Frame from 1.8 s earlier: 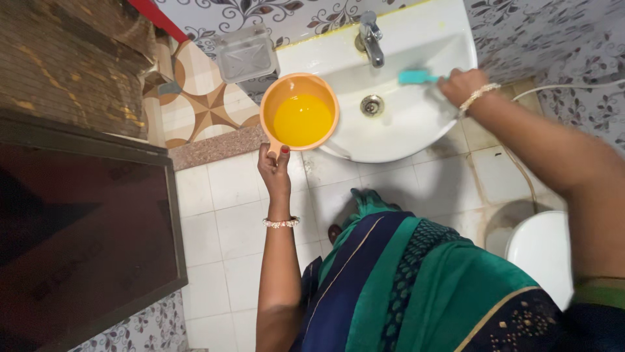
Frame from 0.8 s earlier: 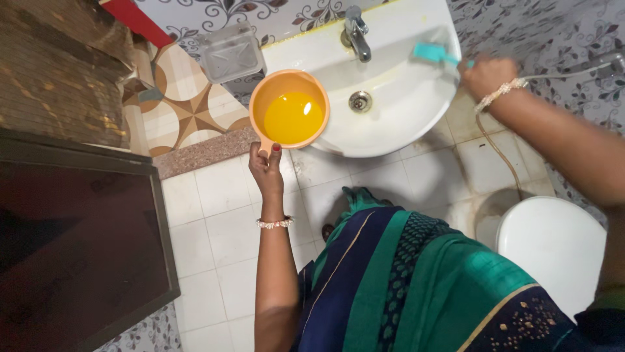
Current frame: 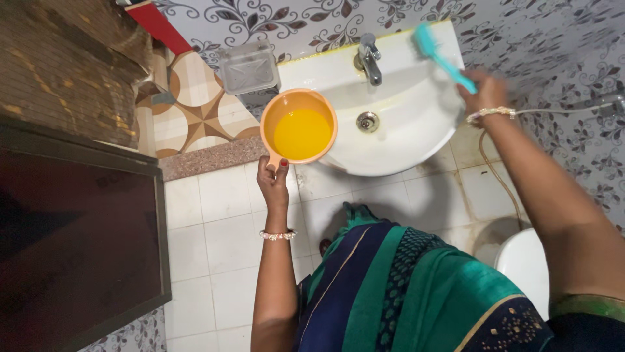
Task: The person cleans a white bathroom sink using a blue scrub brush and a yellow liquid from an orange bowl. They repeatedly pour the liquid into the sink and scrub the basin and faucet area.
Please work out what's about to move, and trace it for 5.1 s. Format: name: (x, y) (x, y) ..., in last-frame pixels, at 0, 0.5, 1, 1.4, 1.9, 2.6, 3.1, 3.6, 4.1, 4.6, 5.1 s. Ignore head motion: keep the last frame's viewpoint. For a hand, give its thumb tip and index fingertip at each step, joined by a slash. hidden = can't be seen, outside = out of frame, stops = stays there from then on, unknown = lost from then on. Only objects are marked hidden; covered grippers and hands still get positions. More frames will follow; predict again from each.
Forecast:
turquoise scrub brush: (445, 64) (421, 42) (406, 40) (410, 34) (414, 36) (430, 36) (476, 37) (413, 121) (313, 70) (328, 58) (331, 62)
right hand: (452, 90)/(456, 73) (450, 58)/(446, 44) (440, 45)/(430, 34) (446, 42)/(438, 38) (450, 45)/(444, 39) (469, 43)/(462, 37) (514, 56)/(509, 49) (450, 137)/(441, 123) (345, 80)/(335, 73) (357, 65)/(347, 64) (355, 73)/(349, 70)

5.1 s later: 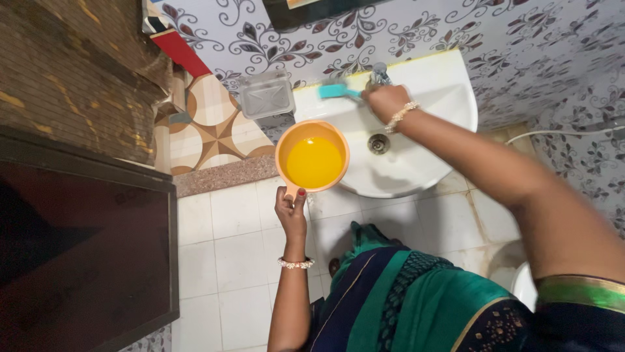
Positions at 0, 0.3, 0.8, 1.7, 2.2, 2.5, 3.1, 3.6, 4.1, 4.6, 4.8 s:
turquoise scrub brush: (348, 92) (362, 87) (364, 94) (409, 144) (397, 79) (420, 71) (413, 78) (417, 70) (431, 68) (439, 64) (435, 61)
right hand: (371, 102)/(365, 99) (381, 101)/(376, 98) (384, 114)/(380, 108) (435, 172)/(430, 158) (420, 95)/(419, 81) (441, 79)/(439, 65) (439, 93)/(436, 83) (450, 80)/(447, 70) (474, 77)/(465, 69) (483, 68)/(475, 63) (474, 65)/(468, 59)

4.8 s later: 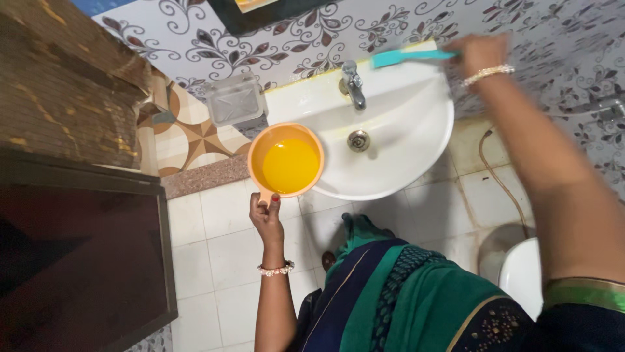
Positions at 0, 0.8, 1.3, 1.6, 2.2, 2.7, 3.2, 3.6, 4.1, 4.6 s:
turquoise scrub brush: (413, 56) (443, 76) (412, 105) (393, 94) (407, 79) (391, 91) (376, 88) (407, 147) (302, 103) (316, 94)
right hand: (452, 58)/(446, 53) (455, 111)/(459, 97) (441, 128)/(445, 115) (422, 114)/(422, 102) (434, 105)/(432, 94) (408, 108)/(411, 95) (394, 105)/(397, 91) (422, 166)/(426, 151) (327, 114)/(323, 103) (344, 102)/(337, 89)

